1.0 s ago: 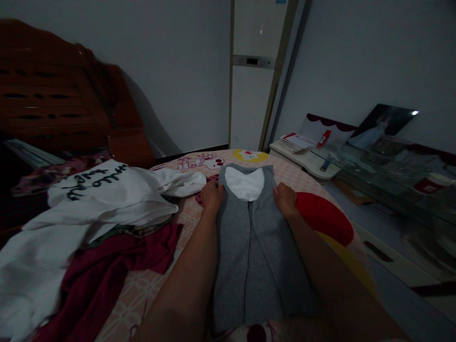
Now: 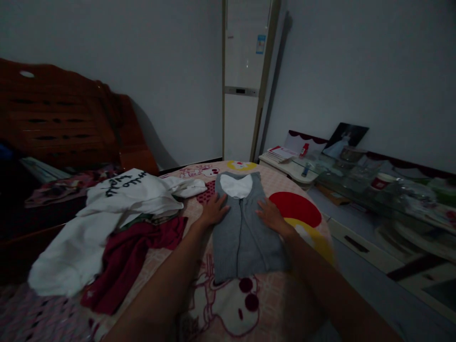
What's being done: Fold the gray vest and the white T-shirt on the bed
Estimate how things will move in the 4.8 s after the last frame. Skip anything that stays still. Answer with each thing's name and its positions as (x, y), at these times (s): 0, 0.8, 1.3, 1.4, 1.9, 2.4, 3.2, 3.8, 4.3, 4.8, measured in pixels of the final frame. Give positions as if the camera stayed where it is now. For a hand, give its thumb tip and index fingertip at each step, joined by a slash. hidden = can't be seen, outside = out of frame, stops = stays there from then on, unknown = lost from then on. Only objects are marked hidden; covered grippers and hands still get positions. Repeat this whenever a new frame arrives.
left hand: (227, 207)/(225, 196) (218, 228)/(223, 214) (230, 244)/(232, 227) (228, 242)/(231, 226) (237, 247)/(237, 245) (236, 251)/(235, 252) (245, 253)/(244, 232) (249, 217)/(250, 209) (244, 213)/(248, 205) (246, 212)/(249, 202)
right hand: (257, 211)/(258, 202) (263, 227)/(263, 217) (267, 231)/(268, 221) (269, 231)/(269, 221) (266, 236)/(260, 229) (266, 236)/(261, 229) (256, 241)/(253, 230) (265, 231)/(260, 227) (266, 208)/(268, 210) (271, 205)/(271, 208)

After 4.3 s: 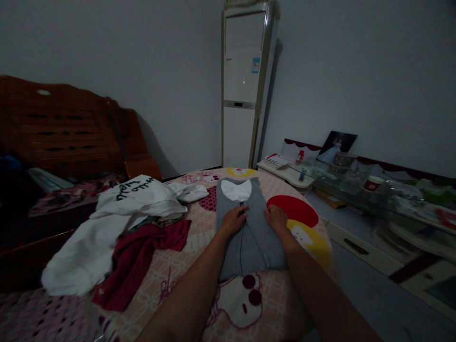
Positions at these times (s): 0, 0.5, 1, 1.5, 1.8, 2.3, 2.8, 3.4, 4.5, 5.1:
gray vest with white neckline insert: (246, 225) (247, 225) (247, 224) (247, 225) (248, 225) (246, 223) (246, 223) (246, 223) (245, 220) (241, 208)
left hand: (245, 215)/(248, 207) (247, 213)/(249, 205) (248, 216)/(249, 211) (247, 215)/(248, 211) (246, 214)/(248, 213) (243, 217)/(246, 211) (246, 227)/(247, 212) (247, 281)/(245, 258) (228, 252)/(236, 250) unknown
right hand: (265, 209)/(268, 212) (270, 207)/(270, 210) (271, 207)/(272, 209) (265, 201)/(266, 201) (265, 201)/(266, 200) (254, 215)/(257, 206) (255, 235)/(250, 225) (269, 271)/(261, 250) (278, 247)/(267, 241) (261, 204)/(259, 202)

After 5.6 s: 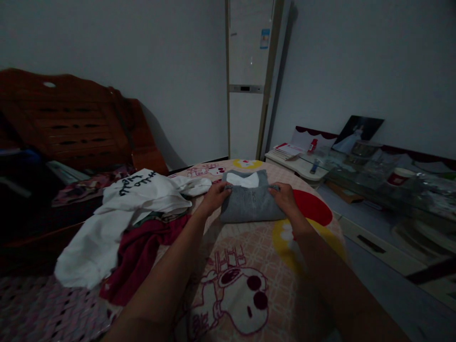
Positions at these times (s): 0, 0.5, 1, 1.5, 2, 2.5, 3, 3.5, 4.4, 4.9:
gray vest with white neckline insert: (249, 199) (244, 197) (246, 196) (246, 194) (248, 222) (248, 225) (248, 225) stops
left hand: (231, 192)/(233, 191) (228, 189)/(229, 191) (227, 189)/(230, 186) (231, 216)/(241, 209) unknown
right hand: (269, 189)/(266, 189) (261, 190)/(261, 190) (264, 196)/(260, 192) (261, 213)/(254, 209) (265, 233)/(262, 239) (256, 206)/(251, 205) (256, 200)/(251, 200) (248, 198)/(244, 196) stops

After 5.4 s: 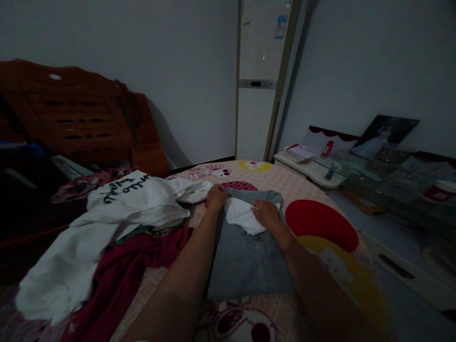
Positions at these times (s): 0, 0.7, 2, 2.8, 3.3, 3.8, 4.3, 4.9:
left hand: (226, 195)/(224, 191) (231, 196)/(226, 193) (240, 200)/(243, 195) (246, 201)/(247, 201) (244, 200)/(246, 199) (245, 201)/(245, 201) (245, 202)/(247, 201) (246, 200)/(248, 197)
right hand: (252, 209)/(253, 207) (254, 207)/(255, 208) (258, 203)/(255, 204) (253, 202)/(254, 204) (250, 205)/(250, 206) (254, 200)/(253, 204) (254, 203)/(254, 206) (258, 199)/(254, 200)

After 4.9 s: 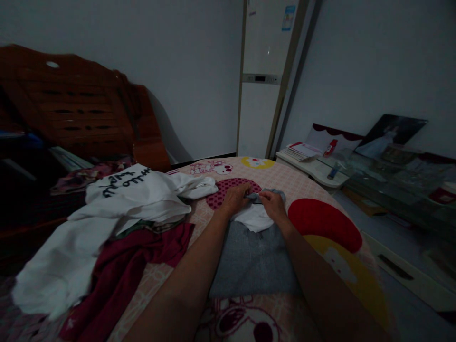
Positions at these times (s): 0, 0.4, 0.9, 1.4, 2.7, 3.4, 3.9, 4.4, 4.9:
left hand: (249, 198)/(250, 194) (246, 196)/(250, 191) (244, 195)/(250, 191) (227, 186)/(226, 186) (228, 192)/(237, 189) (247, 190)/(254, 185) (253, 200)/(264, 191) (259, 201)/(265, 191) (258, 193)/(262, 185)
right hand: (260, 197)/(257, 197) (261, 194)/(259, 194) (263, 194)/(262, 199) (276, 193)/(273, 186) (275, 193)/(273, 189) (272, 194)/(268, 194) (270, 197)/(266, 198) (260, 201)/(261, 198) (263, 194)/(262, 196)

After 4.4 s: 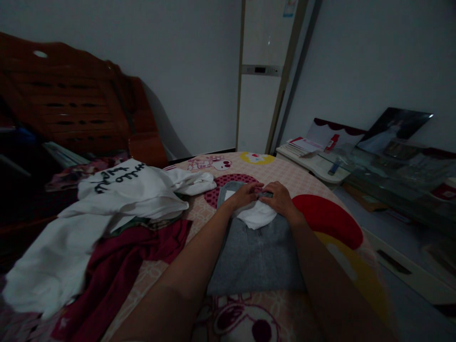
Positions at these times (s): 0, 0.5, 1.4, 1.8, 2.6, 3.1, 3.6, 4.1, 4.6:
left hand: (258, 197)/(265, 187) (257, 189)/(262, 181) (229, 188)/(235, 184) (225, 186)/(232, 183) (217, 192)/(228, 190) (221, 189)/(222, 189) (254, 206)/(257, 206) (257, 207)/(262, 207) (259, 200)/(262, 201)
right hand: (260, 197)/(260, 194) (262, 190)/(262, 192) (271, 190)/(267, 191) (271, 190)/(270, 188) (258, 201)/(256, 202) (260, 203)/(256, 202) (268, 195)/(265, 194) (274, 206)/(266, 207) (274, 196)/(270, 195)

